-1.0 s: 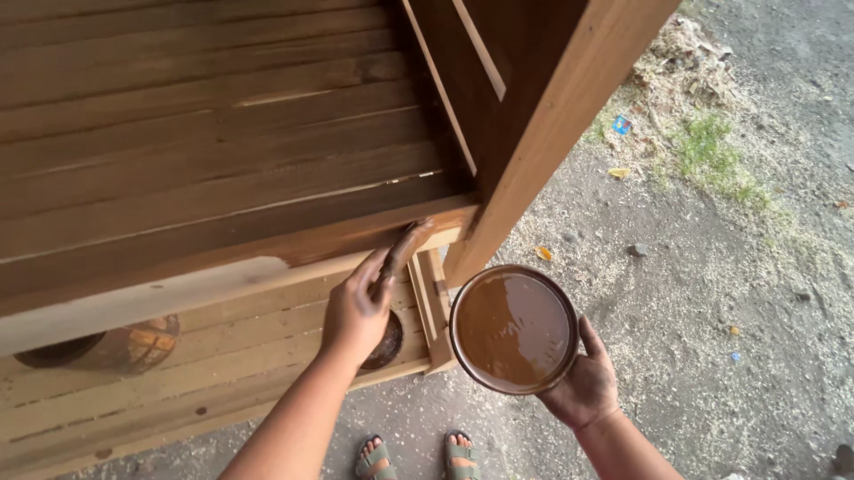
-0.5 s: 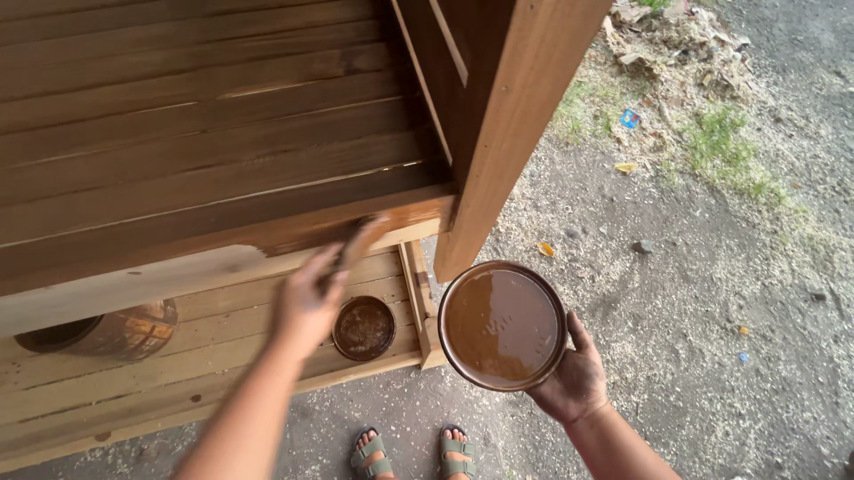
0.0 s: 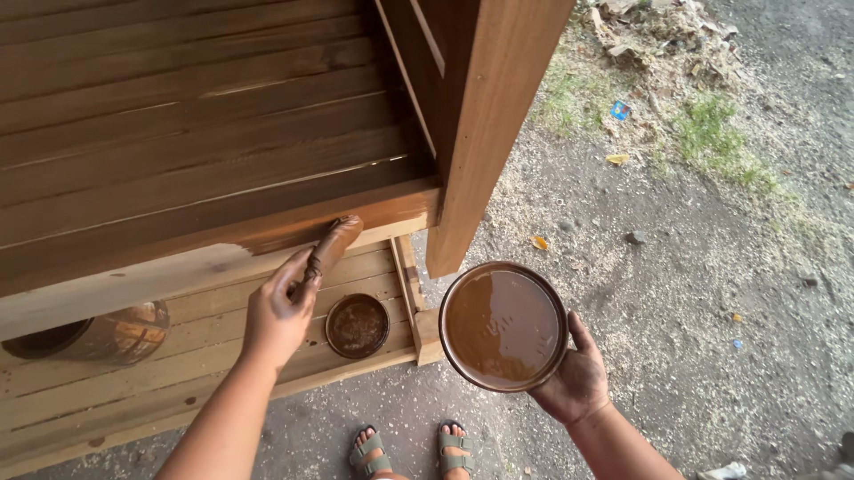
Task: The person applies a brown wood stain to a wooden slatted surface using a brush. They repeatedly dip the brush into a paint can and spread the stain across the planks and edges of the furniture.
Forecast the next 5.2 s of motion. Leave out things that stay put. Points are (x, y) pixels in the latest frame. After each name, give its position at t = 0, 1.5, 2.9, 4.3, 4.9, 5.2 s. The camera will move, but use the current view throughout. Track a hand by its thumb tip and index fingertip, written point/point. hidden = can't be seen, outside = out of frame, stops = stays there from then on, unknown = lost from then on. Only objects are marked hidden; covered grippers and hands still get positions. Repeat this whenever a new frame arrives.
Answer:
stain-covered paintbrush: (328, 249) (385, 254) (398, 254) (291, 276) (332, 277) (385, 263)
round container of brown stain: (503, 327) (520, 331) (503, 329) (485, 316) (506, 316) (508, 320)
left hand: (325, 276)/(317, 248) (377, 278)/(375, 246) (375, 275)/(387, 250) (283, 301)/(274, 277) (347, 296)/(326, 273) (376, 292)/(370, 270)
right hand: (574, 316)/(531, 308) (595, 328)/(552, 315) (577, 321)/(534, 312) (551, 297)/(509, 294) (569, 300)/(531, 293) (573, 305)/(534, 297)

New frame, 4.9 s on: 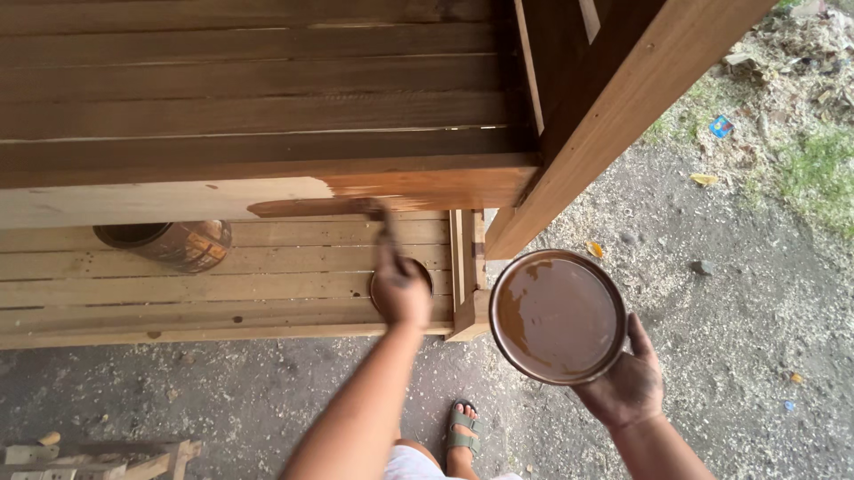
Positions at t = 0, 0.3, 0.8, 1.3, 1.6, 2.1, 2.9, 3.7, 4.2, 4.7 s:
stain-covered paintbrush: (388, 235) (442, 233) (417, 220) (301, 228) (439, 215) (316, 221) (246, 225) (507, 196) (377, 183) (131, 196)
round container of brown stain: (558, 316) (559, 321) (547, 318) (547, 313) (554, 319) (543, 307) (515, 293) (536, 309) (502, 301) (459, 288)
left hand: (398, 257)/(382, 229) (427, 260)/(426, 237) (403, 240)/(408, 214) (298, 254)/(298, 227) (428, 232)/(426, 207) (318, 245)/(312, 221) (247, 248)/(246, 224) (484, 214)/(491, 185) (357, 187)/(368, 156) (108, 208)/(120, 175)
right hand: (632, 316)/(590, 298) (636, 323)/(592, 303) (624, 316)/(580, 300) (625, 311)/(576, 296) (632, 318)/(585, 301) (622, 307)/(577, 291) (587, 288)/(543, 275) (614, 308)/(568, 292) (577, 291)/(536, 278) (528, 273)/(487, 267)

